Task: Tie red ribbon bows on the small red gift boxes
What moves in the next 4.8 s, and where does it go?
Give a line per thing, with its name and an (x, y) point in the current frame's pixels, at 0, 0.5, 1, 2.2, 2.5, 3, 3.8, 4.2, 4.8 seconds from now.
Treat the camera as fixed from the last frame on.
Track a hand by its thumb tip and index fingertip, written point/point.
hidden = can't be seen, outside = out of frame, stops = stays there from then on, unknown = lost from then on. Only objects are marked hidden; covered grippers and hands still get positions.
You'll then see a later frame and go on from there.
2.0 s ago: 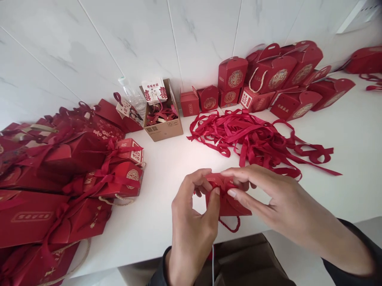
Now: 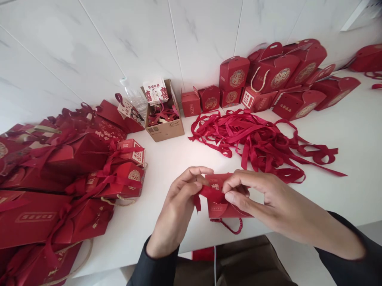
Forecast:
red satin ribbon bow: (215, 193) (224, 189) (228, 189) (228, 182) (229, 182) (227, 185) (224, 181) stops
left hand: (200, 180)/(207, 172) (217, 188)/(223, 190) (214, 184)/(223, 186) (228, 183)/(232, 185) (231, 185)/(236, 186) (220, 182)/(233, 177) (220, 177)/(229, 185) (226, 180)/(234, 189) (231, 181)/(236, 206)
right hand: (224, 192)/(225, 200) (232, 180)/(227, 182) (246, 175)/(243, 176) (243, 176)/(233, 167) (235, 178)/(234, 179) (236, 186)/(226, 183) (244, 180)/(234, 180) (235, 184)/(228, 185) (235, 177)/(225, 175)

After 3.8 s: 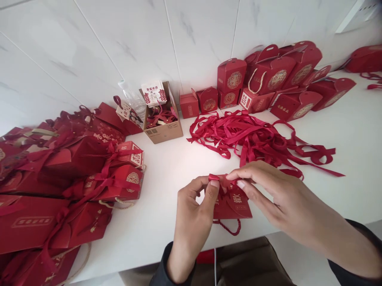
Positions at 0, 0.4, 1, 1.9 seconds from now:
left hand: (218, 179)/(227, 187) (224, 182)/(232, 191) (229, 183)/(234, 208) (221, 178)/(235, 187)
right hand: (241, 182)/(231, 182) (232, 186)/(225, 187) (232, 180)/(222, 177) (236, 192)/(226, 184)

